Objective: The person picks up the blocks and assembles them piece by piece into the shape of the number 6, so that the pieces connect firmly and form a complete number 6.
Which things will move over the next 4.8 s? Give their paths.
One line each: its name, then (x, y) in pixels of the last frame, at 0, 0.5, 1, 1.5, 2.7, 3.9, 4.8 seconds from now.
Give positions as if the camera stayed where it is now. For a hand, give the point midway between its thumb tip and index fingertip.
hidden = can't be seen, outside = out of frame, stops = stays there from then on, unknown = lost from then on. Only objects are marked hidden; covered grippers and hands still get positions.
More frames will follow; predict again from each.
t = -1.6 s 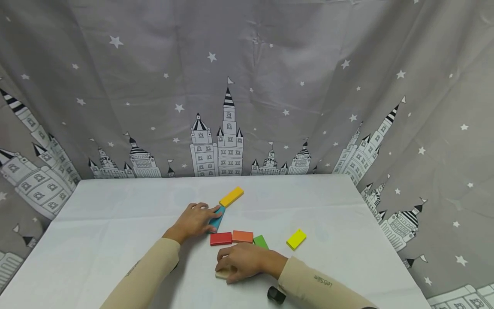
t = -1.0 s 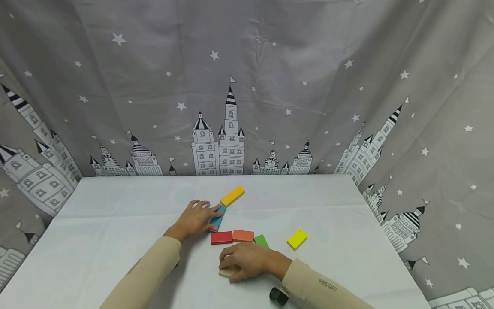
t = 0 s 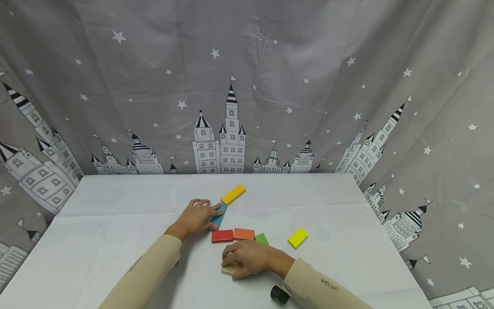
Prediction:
bright yellow block: (298, 239) (298, 239) (298, 239) (296, 240) (295, 244) (245, 246) (209, 261)
right hand: (218, 272) (223, 266) (267, 244) (281, 245) (278, 245) (228, 246) (192, 260)

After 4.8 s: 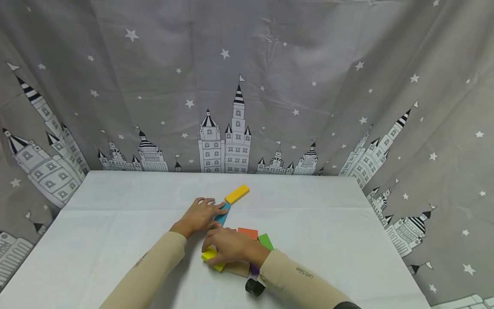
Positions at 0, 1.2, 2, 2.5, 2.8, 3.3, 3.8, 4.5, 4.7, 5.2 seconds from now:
left hand: (216, 218) (216, 218) (216, 218) (216, 218) (217, 217) (216, 218) (217, 218) (215, 217) (210, 224) (211, 257)
right hand: (197, 257) (196, 260) (211, 255) (222, 263) stops

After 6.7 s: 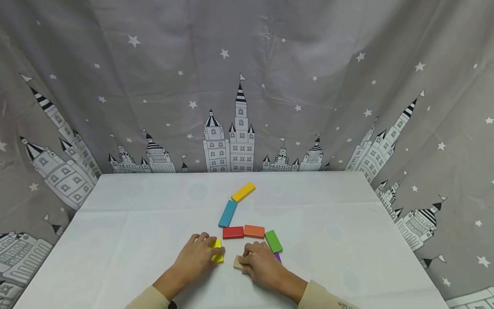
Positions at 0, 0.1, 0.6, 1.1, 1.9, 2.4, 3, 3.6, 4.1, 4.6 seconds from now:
bright yellow block: (217, 251) (217, 251) (214, 247) (213, 242) (215, 238) stops
left hand: (211, 259) (210, 257) (206, 250) (205, 242) (206, 237) (206, 236) (211, 232) (215, 230) stops

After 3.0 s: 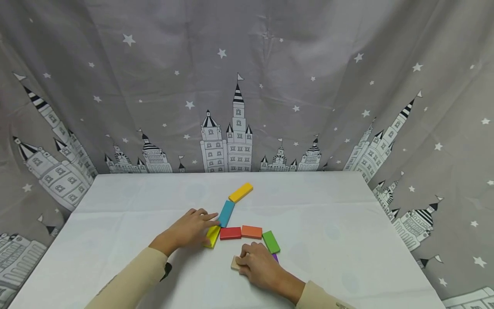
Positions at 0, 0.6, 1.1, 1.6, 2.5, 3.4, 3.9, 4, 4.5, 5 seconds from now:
natural wood block: (238, 264) (238, 264) (242, 265) (242, 266) (236, 265) (213, 265) (208, 263) stops
right hand: (227, 265) (227, 264) (229, 266) (229, 268) (222, 268) (202, 269) (195, 267) stops

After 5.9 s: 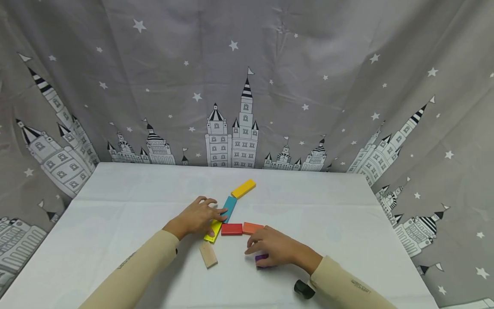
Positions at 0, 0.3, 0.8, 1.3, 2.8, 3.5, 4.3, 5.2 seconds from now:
purple block: (264, 259) (267, 261) (266, 261) (255, 264) (225, 270) stops
green block: (271, 238) (271, 238) (271, 238) (271, 238) (271, 238) (271, 238) (271, 241) (272, 249)
right hand: (241, 259) (251, 263) (253, 262) (242, 266) (212, 272) (228, 258) (262, 243) (259, 253)

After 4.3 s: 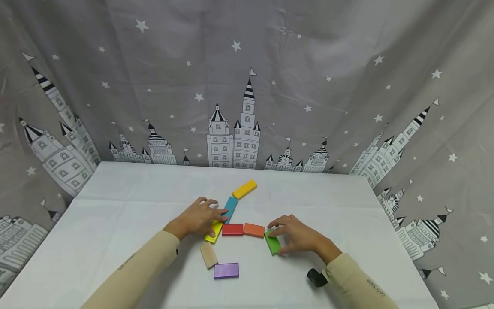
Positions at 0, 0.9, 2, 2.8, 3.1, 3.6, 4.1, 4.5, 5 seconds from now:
green block: (272, 243) (273, 250) (250, 262) stops
right hand: (263, 244) (260, 254) (236, 266) (235, 266) (235, 266) (234, 264) (242, 234) stops

